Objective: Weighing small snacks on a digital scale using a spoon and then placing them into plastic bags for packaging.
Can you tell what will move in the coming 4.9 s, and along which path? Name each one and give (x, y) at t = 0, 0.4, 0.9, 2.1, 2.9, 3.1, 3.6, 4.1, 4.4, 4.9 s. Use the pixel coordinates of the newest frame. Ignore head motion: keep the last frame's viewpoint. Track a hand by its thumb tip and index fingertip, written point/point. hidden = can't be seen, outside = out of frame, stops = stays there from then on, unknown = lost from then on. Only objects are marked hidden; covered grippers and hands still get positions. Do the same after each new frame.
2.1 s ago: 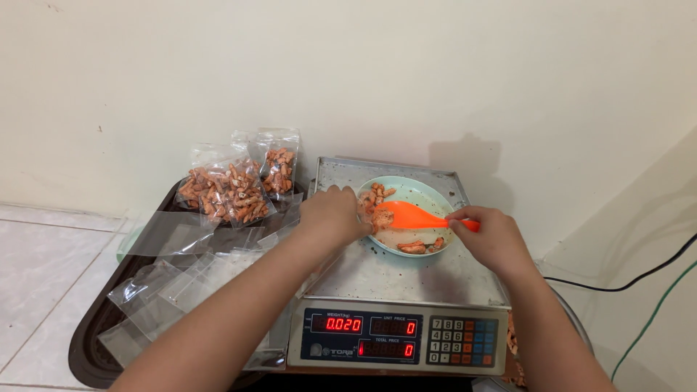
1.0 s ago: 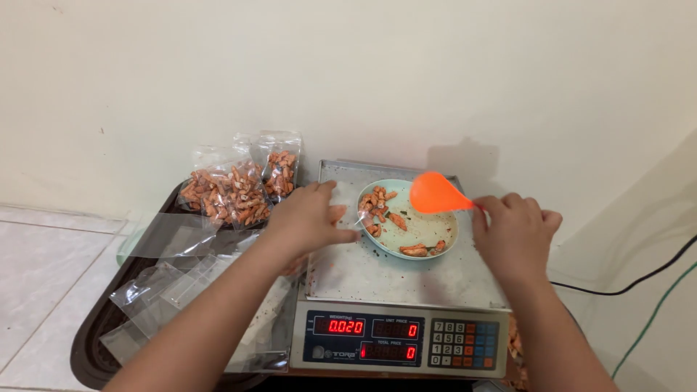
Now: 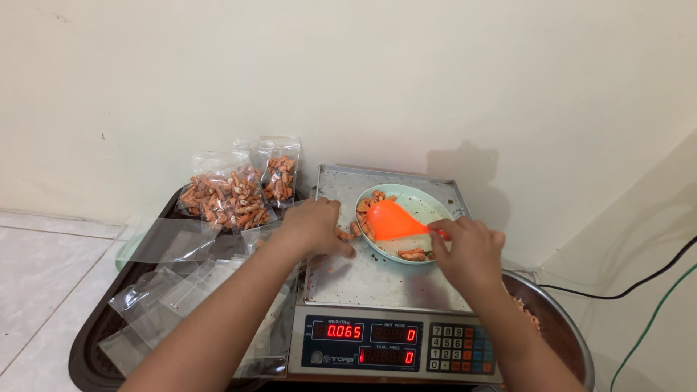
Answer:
orange plastic spoon: (396, 222) (392, 219) (381, 210) (437, 198) (358, 186) (341, 192) (350, 206) (367, 251) (382, 234) (362, 245)
clear plastic snack bag: (332, 234) (336, 234) (318, 247) (325, 243) (276, 227) (276, 231) (268, 237) (262, 236) (273, 241) (282, 241)
left hand: (355, 256)/(333, 211) (356, 258)/(335, 210) (349, 253)/(331, 209) (365, 241)/(345, 198) (312, 227)/(284, 181) (312, 232)/(283, 186) (304, 234)/(275, 186) (295, 238)/(269, 185) (306, 247)/(285, 193) (314, 246)/(292, 194)
right hand: (434, 237)/(434, 233) (428, 234)/(430, 230) (413, 225)/(416, 221) (483, 222)/(482, 220) (390, 204)/(389, 196) (376, 199)/(370, 196) (389, 212)/(381, 212) (413, 254)/(398, 248) (427, 251)/(419, 239) (408, 276)/(391, 252)

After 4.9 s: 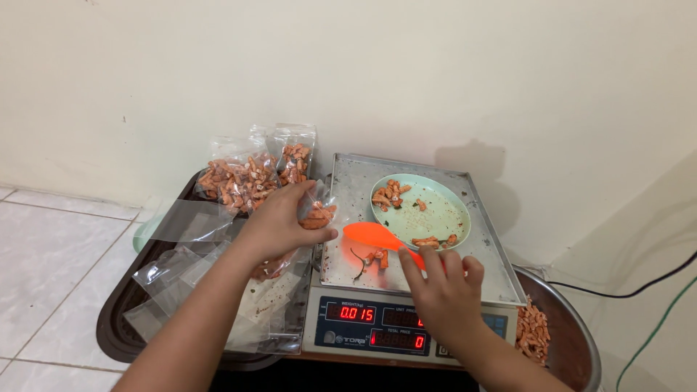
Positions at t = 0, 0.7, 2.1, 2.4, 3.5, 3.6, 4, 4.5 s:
orange plastic spoon: (378, 237) (374, 239) (381, 251) (370, 256) (362, 258) (363, 259) (366, 259) (367, 255)
clear plastic snack bag: (298, 231) (299, 232) (300, 264) (301, 265) (296, 262) (297, 263) (299, 262) (299, 269)
left hand: (330, 237)/(309, 185) (329, 238)/(309, 187) (309, 293)/(308, 226) (311, 293)/(307, 224) (305, 292)/(303, 225) (310, 291)/(304, 226) (312, 291)/(307, 229) (309, 301)/(308, 235)
right hand: (423, 270)/(407, 245) (416, 271)/(404, 247) (434, 265)/(429, 255) (424, 265)/(420, 257) (413, 265)/(407, 259) (416, 263)/(407, 256) (420, 268)/(408, 259) (421, 259)/(413, 256)

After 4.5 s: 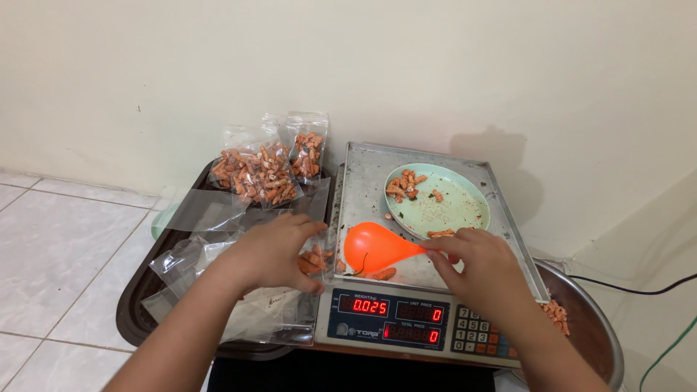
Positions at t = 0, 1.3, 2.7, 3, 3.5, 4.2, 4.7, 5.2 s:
orange plastic spoon: (379, 247) (389, 242) (383, 256) (379, 254) (388, 250) (374, 211) (376, 191) (409, 191)
left hand: (320, 292)/(320, 227) (336, 281)/(330, 215) (327, 300)/(325, 227) (327, 293)/(324, 224) (332, 281)/(329, 214) (353, 261)/(332, 198) (352, 256)/(333, 196) (341, 240)/(319, 190)
right hand: (433, 253)/(425, 249) (446, 248)/(437, 241) (435, 272)/(428, 263) (429, 271)/(424, 261) (443, 265)/(438, 257) (431, 232)/(424, 222) (432, 223)/(423, 208) (458, 220)/(460, 210)

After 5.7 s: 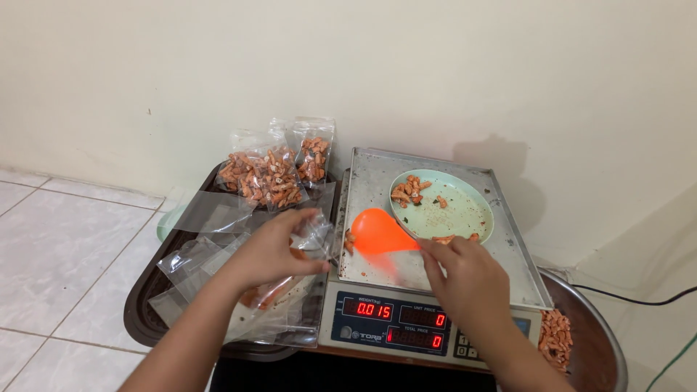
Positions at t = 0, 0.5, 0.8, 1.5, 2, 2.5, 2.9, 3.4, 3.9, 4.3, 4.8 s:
orange plastic spoon: (383, 234) (386, 257) (378, 250) (386, 259) (366, 217) (438, 191) (471, 190) (437, 196) (433, 219) (430, 220) (429, 214)
clear plastic snack bag: (290, 266) (298, 278) (301, 275) (304, 268) (310, 256) (295, 240) (316, 232) (347, 218) (354, 232) stops
left hand: (326, 272)/(316, 212) (317, 306)/(328, 239) (321, 303)/(329, 237) (330, 294)/(326, 225) (346, 269)/(327, 201) (322, 233)/(298, 178) (352, 231)/(330, 177) (379, 229)/(359, 176) (385, 245)/(368, 191) (388, 250)/(372, 197) (393, 250)/(374, 199)
right hand: (429, 253)/(426, 241) (441, 275)/(435, 265) (432, 267)/(426, 258) (442, 263)/(432, 256) (422, 239)/(417, 228) (490, 219)/(488, 210) (506, 210)/(508, 206) (475, 209)/(472, 203) (475, 234)/(468, 225) (471, 235)/(464, 228) (472, 229)/(467, 221)

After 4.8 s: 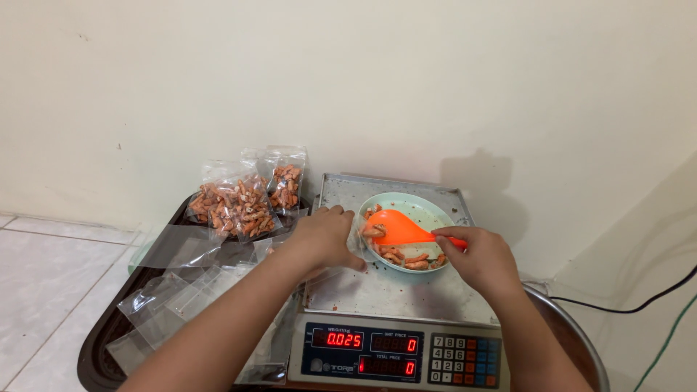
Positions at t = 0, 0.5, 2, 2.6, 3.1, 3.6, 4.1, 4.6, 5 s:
orange plastic spoon: (401, 230) (395, 216) (387, 182) (413, 178) (465, 210) (436, 247) (424, 248) (412, 217) (435, 186)
clear plastic snack bag: (332, 248) (328, 251) (328, 234) (341, 226) (317, 226) (326, 276) (343, 272) (348, 254) (340, 230)
left hand: (366, 268)/(348, 216) (367, 257)/(348, 207) (365, 231)/(345, 183) (384, 226)/(363, 184) (349, 232)/(335, 181) (366, 284)/(356, 229) (380, 277)/(360, 229) (388, 256)/(369, 200) (373, 230)/(355, 179)
right hand: (442, 243)/(438, 234) (438, 243)/(436, 234) (431, 217)/(431, 206) (456, 217)/(455, 205) (508, 235)/(502, 227) (490, 261)/(480, 257) (473, 258)/(468, 254) (468, 246)/(467, 234) (482, 225)/(478, 212)

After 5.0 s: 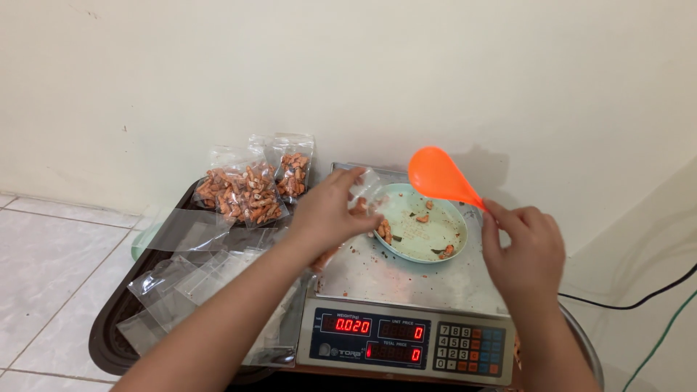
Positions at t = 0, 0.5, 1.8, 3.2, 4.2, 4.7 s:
orange plastic spoon: (443, 180) (409, 225) (400, 203) (435, 185) (436, 195) (454, 215)
clear plastic snack bag: (346, 221) (323, 245) (331, 239) (356, 231) (330, 208) (306, 229)
left hand: (380, 222)/(363, 171) (355, 260)/(347, 216) (367, 237)/(351, 193) (400, 230)/(385, 186) (360, 196)/(343, 144) (335, 227)/(311, 162)
right hand: (489, 220)/(485, 206) (451, 249)/(449, 242) (445, 238)/(444, 227) (481, 229)/(481, 217) (468, 222)/(461, 209) (494, 242)/(489, 230)

